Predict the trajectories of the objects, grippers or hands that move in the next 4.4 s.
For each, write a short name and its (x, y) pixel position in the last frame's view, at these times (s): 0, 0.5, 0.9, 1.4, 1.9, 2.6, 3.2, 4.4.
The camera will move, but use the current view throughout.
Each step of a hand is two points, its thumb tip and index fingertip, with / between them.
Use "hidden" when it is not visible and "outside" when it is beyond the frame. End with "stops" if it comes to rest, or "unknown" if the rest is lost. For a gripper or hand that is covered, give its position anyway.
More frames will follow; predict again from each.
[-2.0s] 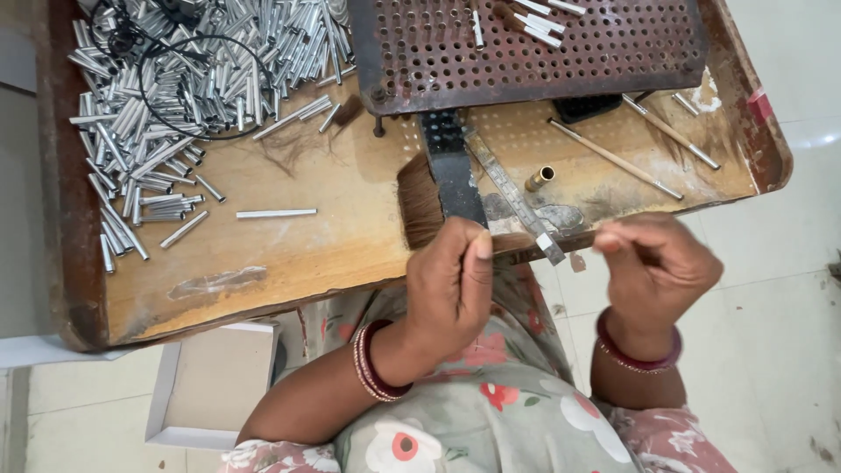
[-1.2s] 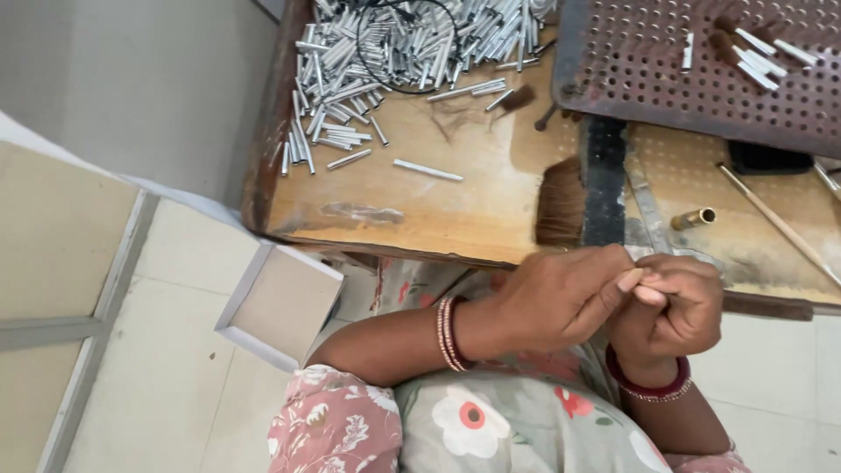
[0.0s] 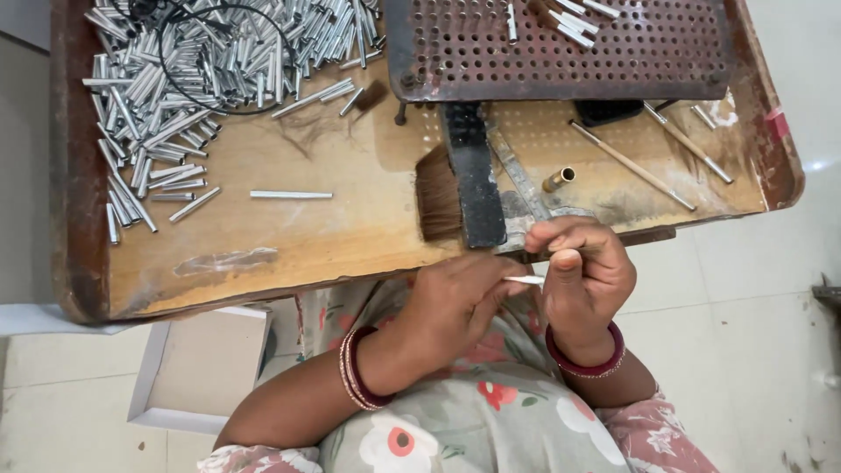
wooden rod with metal tips: (632, 164) (632, 164) (632, 164) (632, 164) (632, 164) (553, 272) (586, 213) (616, 163)
silver metal ferrule: (523, 280) (519, 271) (516, 278) (508, 278) (503, 288) (440, 223) (446, 232) (502, 293)
small tuft of brown bristles: (541, 256) (538, 273) (534, 279) (537, 278) hidden hidden (423, 225) hidden
left hand: (517, 288)/(520, 276) (502, 273)/(502, 261) (496, 280)/(496, 264) (499, 283)/(494, 268) (506, 294)/(506, 276) (440, 230)/(443, 220) (457, 241)/(454, 238) (481, 261)/(484, 271)
right hand: (568, 260)/(561, 246) (554, 272)/(550, 265) (527, 289)/(542, 268) (535, 301)/(550, 249) (530, 305)/(530, 268) (547, 265)/(566, 260) (591, 204)/(590, 200) (503, 305)/(516, 290)

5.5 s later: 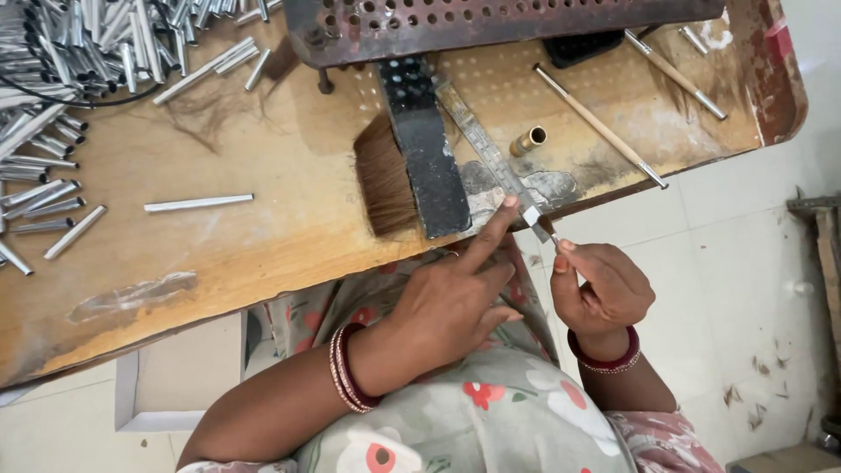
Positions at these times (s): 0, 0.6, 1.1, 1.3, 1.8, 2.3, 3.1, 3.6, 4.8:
small tuft of brown bristles: hidden hidden hidden hidden hidden hidden (402, 208) (449, 253) (553, 151)
left hand: (514, 319)/(502, 285) (523, 313)/(498, 289) (379, 219)/(341, 125) (394, 243)/(383, 158) (387, 292)/(342, 148) (271, 249)/(230, 156) (394, 227)/(386, 211) (434, 254)/(432, 261) (528, 157)/(568, 63)
right hand: (568, 247)/(570, 240) (562, 254)/(557, 243) outside (498, 140)/(512, 117) (540, 237)/(457, 124) (407, 219)/(414, 208) (414, 197)/(428, 199) (458, 245)/(471, 237) (559, 148)/(566, 143)

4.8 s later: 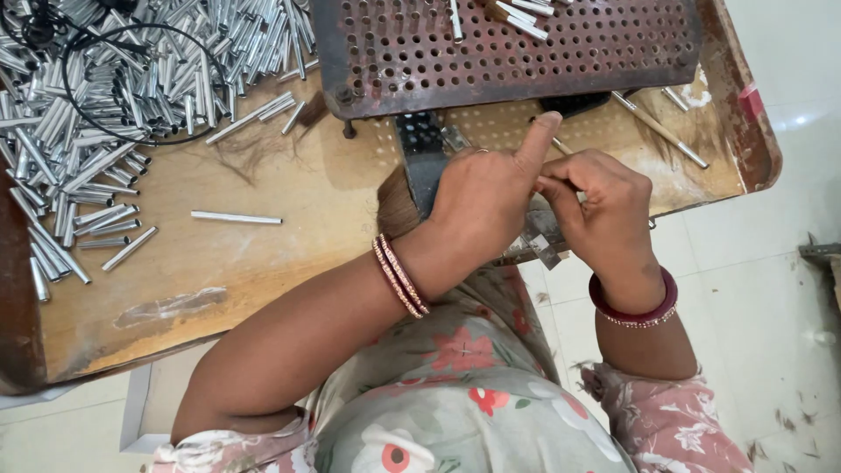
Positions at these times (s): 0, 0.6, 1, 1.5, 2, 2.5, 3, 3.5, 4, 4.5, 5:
steel ruler: (536, 239) (536, 239) (500, 168) (483, 174) stops
small tuft of brown bristles: (537, 181) (541, 159) (541, 159) hidden hidden hidden (525, 162) (521, 241) (493, 253) (546, 239) (531, 237)
silver metal ferrule: (277, 110) (277, 110) (277, 110) (277, 110) (277, 110) (277, 110) (277, 110) (277, 110) (277, 110) (336, 155) (404, 205)
left hand: (517, 187)/(546, 110) (483, 217)/(471, 99) (336, 189)/(330, 197) (328, 200)/(335, 217) (334, 205)/(318, 198) (338, 211)/(323, 203) (335, 207)/(321, 200) (498, 242)/(496, 225) (490, 256)/(491, 259) (282, 145)/(285, 121) (246, 105)/(241, 89)
right hand: (542, 179)/(548, 175) (519, 228)/(565, 151) (546, 229)/(561, 213) (517, 174)/(532, 145) (507, 177)/(532, 163) (501, 180)/(524, 170) (519, 156)/(532, 155) (561, 236)/(546, 230) (493, 270)/(503, 241) (563, 235)/(567, 222) (546, 231)/(553, 222)

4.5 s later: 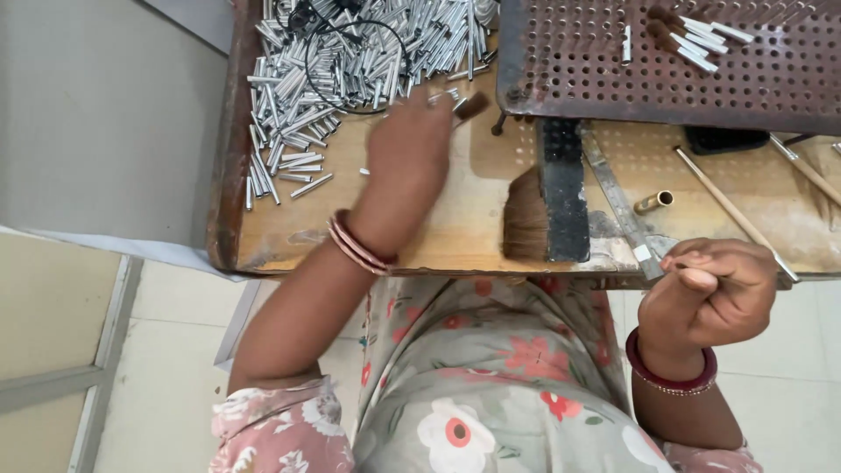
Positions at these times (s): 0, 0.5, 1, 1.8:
small tuft of brown bristles: (681, 265) (666, 259) (634, 276) (632, 289)
silver metal ferrule: (505, 144) (554, 203) (610, 270) (615, 284)
left hand: (441, 136)/(450, 117) (422, 99)/(423, 85) (570, 274)/(595, 256) (566, 284)/(595, 270)
right hand: (697, 269)/(700, 260) (680, 260)/(684, 257) (665, 288)/(647, 274) (609, 298)/(631, 283)

